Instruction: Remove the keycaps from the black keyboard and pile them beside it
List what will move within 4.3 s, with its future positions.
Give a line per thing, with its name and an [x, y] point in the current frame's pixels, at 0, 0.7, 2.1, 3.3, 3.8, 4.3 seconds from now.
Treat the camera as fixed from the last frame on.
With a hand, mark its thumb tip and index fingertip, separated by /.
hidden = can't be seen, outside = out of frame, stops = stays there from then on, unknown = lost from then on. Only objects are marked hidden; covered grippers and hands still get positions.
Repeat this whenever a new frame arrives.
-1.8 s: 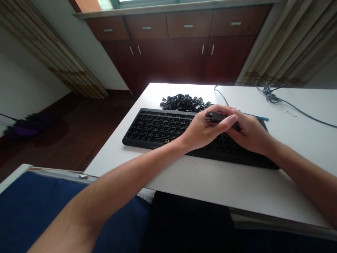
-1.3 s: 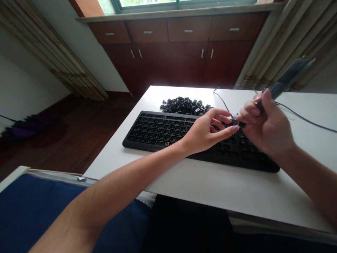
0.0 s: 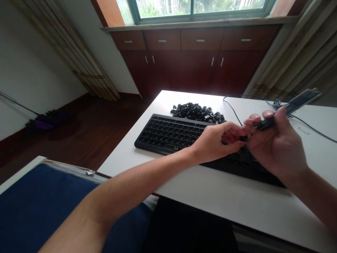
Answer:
black keycap puller tool: [284, 111] [276, 123] [300, 104] [265, 114] [237, 128] [239, 125]
left hand: [246, 145]/[245, 136] [198, 108]/[199, 106] [237, 144]/[233, 138] [237, 143]/[236, 136] [246, 128]/[244, 123] [250, 131]/[250, 120]
right hand: [283, 104]/[274, 117] [280, 106]/[273, 118] [290, 99]/[281, 114] [251, 122]/[256, 125] [236, 132]/[231, 125] [237, 133]/[231, 124]

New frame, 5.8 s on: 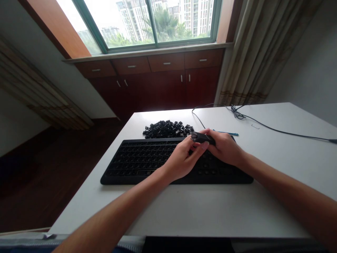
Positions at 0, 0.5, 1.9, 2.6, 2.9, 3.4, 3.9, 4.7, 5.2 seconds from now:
black keycap puller tool: [203, 138] [202, 137] [203, 127] [203, 126] [202, 127] [214, 117] [220, 113] [232, 113] [235, 112]
left hand: [207, 145]/[209, 131] [203, 142]/[204, 136] [209, 126]/[214, 126] [208, 125]/[212, 123] [208, 125]/[213, 123] [210, 127]/[215, 122] [217, 135]/[213, 125] [224, 144]/[217, 135] [183, 126]/[184, 122]
right hand: [205, 143]/[199, 137] [199, 143]/[192, 136] [203, 136]/[197, 132] [202, 135]/[197, 133] [202, 137]/[197, 134] [212, 121]/[208, 129] [220, 113]/[216, 126] [237, 107]/[227, 121] [237, 107]/[227, 121]

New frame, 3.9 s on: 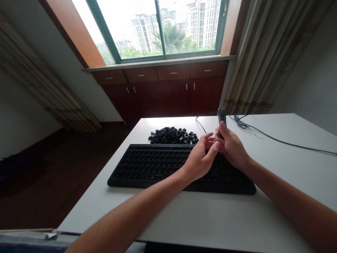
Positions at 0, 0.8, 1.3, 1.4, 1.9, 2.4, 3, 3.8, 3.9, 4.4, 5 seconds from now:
black keycap puller tool: [222, 123] [234, 124] [237, 122] [237, 123] [241, 120] [243, 123] [240, 127] [233, 127] [234, 125] [230, 128] [233, 128]
left hand: [219, 144]/[216, 133] [226, 153]/[219, 144] [187, 134]/[188, 130] [182, 133]/[182, 130] [180, 135]/[182, 132] [219, 176]/[217, 149] [220, 178]/[215, 148] [223, 183]/[219, 152] [224, 183]/[220, 153] [216, 194]/[211, 163] [193, 186]/[197, 166]
right hand: [222, 123]/[218, 135] [238, 118]/[229, 131] [238, 118]/[229, 130] [235, 119]/[230, 131] [235, 119]/[235, 130] [237, 118]/[237, 133] [235, 120]/[236, 135] [229, 122]/[229, 139] [229, 124]/[228, 139] [225, 127]/[226, 142] [229, 126]/[229, 140]

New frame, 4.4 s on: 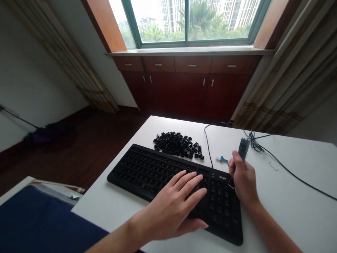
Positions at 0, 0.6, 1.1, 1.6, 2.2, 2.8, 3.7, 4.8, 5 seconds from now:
black keycap puller tool: [241, 156] [244, 157] [243, 159] [238, 157] [222, 164] [205, 170] [201, 170] stops
left hand: [205, 231]/[209, 193] [186, 212]/[194, 190] [185, 209]/[193, 192] [215, 219]/[218, 195] [218, 207]/[219, 199] [207, 172]/[210, 166] [206, 176]/[210, 168] [204, 176]/[210, 168] [205, 175]/[211, 171]
right hand: [235, 154]/[232, 169] [240, 152]/[236, 168] [235, 156]/[232, 172] [229, 156]/[230, 172] [214, 167]/[221, 175] [203, 174]/[202, 168] [227, 165]/[205, 157] [205, 180]/[198, 165] [205, 179]/[197, 167]

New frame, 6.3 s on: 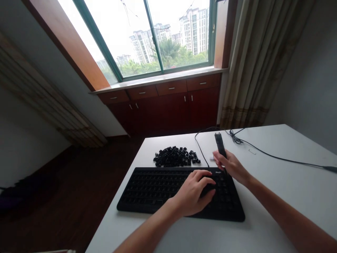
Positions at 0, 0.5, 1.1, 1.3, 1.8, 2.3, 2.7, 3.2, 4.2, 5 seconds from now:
black keycap puller tool: [221, 148] [218, 170] [221, 169] [220, 161] [216, 163] [222, 156] [224, 156] [219, 155] [233, 146] [237, 154]
black keycap: hidden hidden hidden [209, 171] [207, 174] [205, 176] [200, 174] hidden hidden hidden
left hand: [214, 193]/[216, 185] [213, 193]/[216, 187] [212, 194]/[214, 184] [208, 189]/[207, 171] [207, 180]/[204, 175] [207, 184]/[206, 175] [203, 179]/[202, 172] [177, 155]/[177, 153] [225, 191]/[223, 175] [224, 197]/[226, 181]
right hand: [215, 153]/[219, 161] [218, 179]/[223, 179] [220, 181]/[221, 180] [213, 173]/[216, 175] [205, 173]/[208, 176] [216, 160]/[218, 175] [219, 156]/[224, 170] [214, 158]/[218, 168] [228, 146]/[226, 149] [231, 150]/[233, 162]

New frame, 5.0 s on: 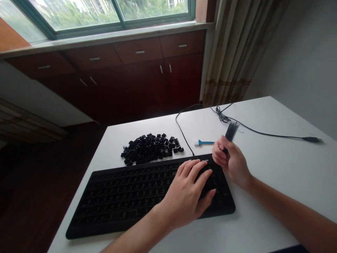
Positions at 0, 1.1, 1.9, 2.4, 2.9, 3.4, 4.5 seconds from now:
black keycap puller tool: [229, 139] [225, 137] [197, 171] [198, 173] [193, 169] [193, 171] [211, 144]
left hand: [213, 192]/[214, 173] [193, 164]/[197, 157] [200, 171]/[204, 165] [198, 172]/[202, 166] [200, 170]/[202, 155] [201, 172]/[205, 165] [204, 176]/[196, 151]
right hand: [222, 136]/[223, 150] [214, 138]/[224, 153] [201, 176]/[194, 166] [204, 179]/[197, 171] [197, 167]/[194, 166] [196, 168]/[194, 169] [204, 155]/[201, 155]

